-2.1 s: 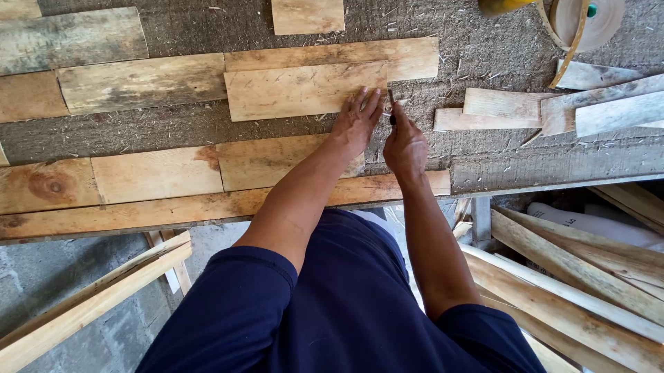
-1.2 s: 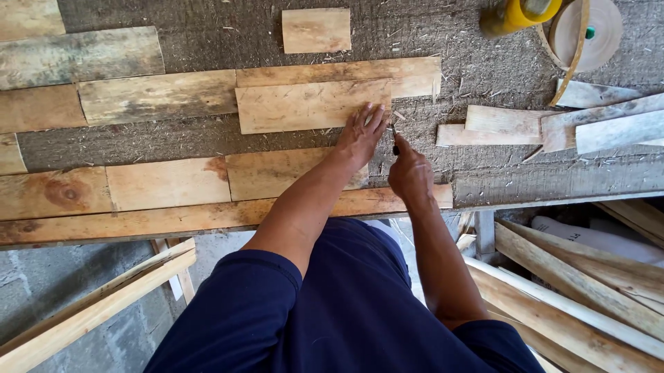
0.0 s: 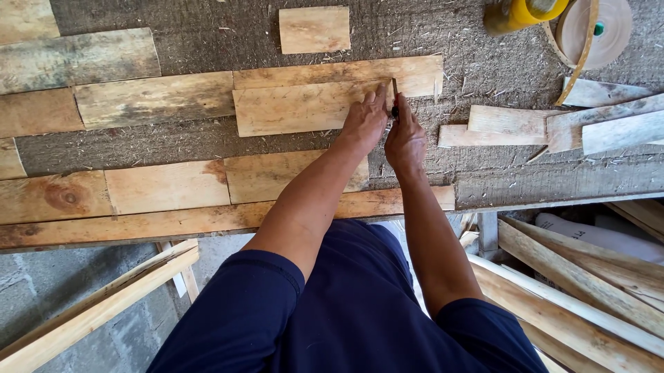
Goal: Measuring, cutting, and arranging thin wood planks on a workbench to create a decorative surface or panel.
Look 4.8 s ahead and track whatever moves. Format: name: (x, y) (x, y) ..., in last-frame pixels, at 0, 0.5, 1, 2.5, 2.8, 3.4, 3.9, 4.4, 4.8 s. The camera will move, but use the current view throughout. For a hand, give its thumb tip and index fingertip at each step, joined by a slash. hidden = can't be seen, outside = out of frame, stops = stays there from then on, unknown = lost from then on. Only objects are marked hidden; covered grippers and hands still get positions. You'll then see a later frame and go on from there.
thin light wood plank: (312, 108) (310, 107) (317, 108) (283, 150) (220, 172) (166, 185) (86, 172) (85, 160) (87, 161)
red utility knife: (395, 104) (392, 104) (424, 109) (385, 149) (312, 170) (242, 162) (160, 153) (154, 147) (159, 146)
left hand: (368, 120)/(369, 120) (363, 118)/(377, 89) (356, 114)/(383, 91) (207, 169)/(202, 156) (152, 192)/(148, 182) (106, 215)/(104, 212) (25, 197)/(25, 193) (32, 181)/(30, 177) (31, 181)/(29, 178)
right hand: (399, 117)/(404, 94) (399, 122)/(398, 93) (402, 129)/(402, 126) (361, 163)/(365, 155) (296, 186)/(298, 177) (234, 183)/(237, 176) (155, 171)/(160, 166) (153, 165)/(157, 158) (155, 165)/(158, 156)

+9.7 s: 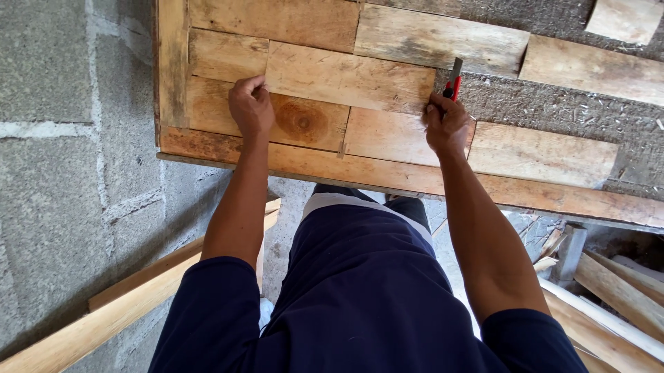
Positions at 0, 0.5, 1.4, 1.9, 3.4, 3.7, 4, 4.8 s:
thin light wood plank: (351, 78) (403, 65) outside stops
red utility knife: (452, 85) (520, 82) outside outside outside outside outside outside
left hand: (264, 85)/(263, 78) (309, 71)/(305, 59) outside outside outside outside outside outside
right hand: (431, 106)/(429, 98) (486, 101)/(492, 88) outside (663, 11)/outside (663, 13)/outside outside stops

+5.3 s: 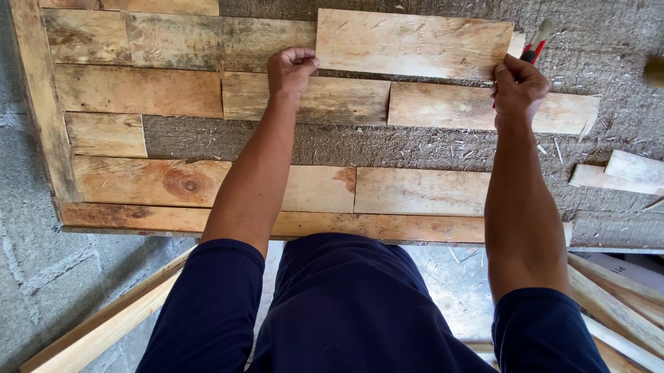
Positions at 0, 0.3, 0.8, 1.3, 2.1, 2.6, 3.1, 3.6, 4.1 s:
thin light wood plank: (413, 46) (405, 60) (244, 147) (264, 116) (263, 133) stops
red utility knife: (532, 50) (518, 94) (355, 215) (347, 216) (313, 184) (276, 87) (280, 70) stops
left hand: (315, 61)/(312, 55) (295, 47)/(292, 43) (241, 153)/(264, 130) (247, 113)/(248, 121) (285, 158)/(261, 120) (288, 178)/(275, 120) stops
right hand: (499, 64)/(501, 60) (494, 109)/(499, 104) (350, 204)/(353, 204) (344, 220)/(339, 212) (312, 205)/(304, 199) (284, 110)/(279, 75) (292, 104)/(284, 58) (292, 104)/(284, 55) (299, 104)/(287, 55)

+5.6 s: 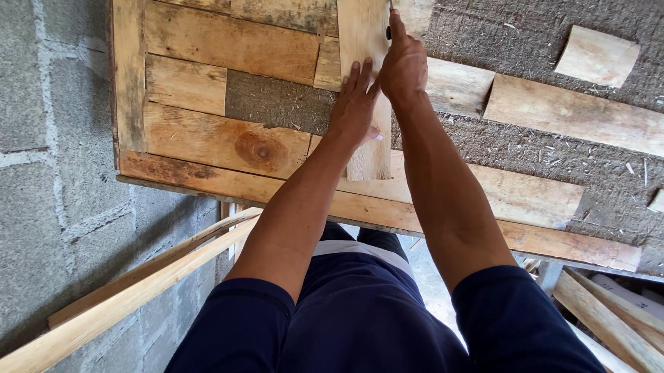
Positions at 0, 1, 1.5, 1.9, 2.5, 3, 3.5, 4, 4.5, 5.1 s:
red utility knife: (391, 25) (393, 42) (392, 54) (392, 61) (391, 73) (391, 89) (391, 101) (391, 111) (390, 120) (392, 142)
right hand: (389, 64)/(397, 14) (396, 69)/(399, 30) (398, 74)/(397, 42) (396, 84)/(397, 49) (398, 96)/(399, 61) (395, 107)/(396, 77) (396, 119)/(396, 91) (396, 130)/(396, 102) (395, 140)/(397, 109) (393, 165)/(395, 137)

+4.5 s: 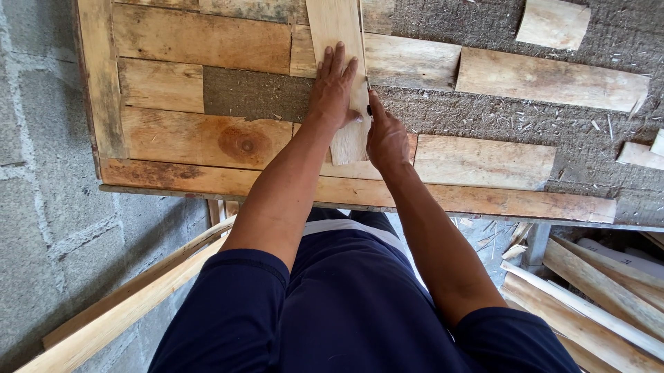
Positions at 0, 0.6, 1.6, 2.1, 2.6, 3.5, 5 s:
thin light wood plank: (341, 68) (342, 69) (345, 77) (342, 75) (348, 71) (317, 72) (282, 105)
red utility knife: (369, 102) (373, 124) (375, 74) (523, 209) (541, 269) (416, 137) (382, 91)
left hand: (360, 121)/(353, 54) (359, 121)/(354, 54) (359, 121)/(351, 59) (360, 120)/(347, 55) (387, 98)/(324, 57) (354, 104)/(285, 71) (198, 134)/(194, 119)
right hand: (376, 121)/(374, 91) (377, 146)/(376, 118) (372, 90)/(379, 92) (512, 199)/(507, 202) (529, 257)/(531, 258) (403, 142)/(400, 151) (362, 106)/(370, 108)

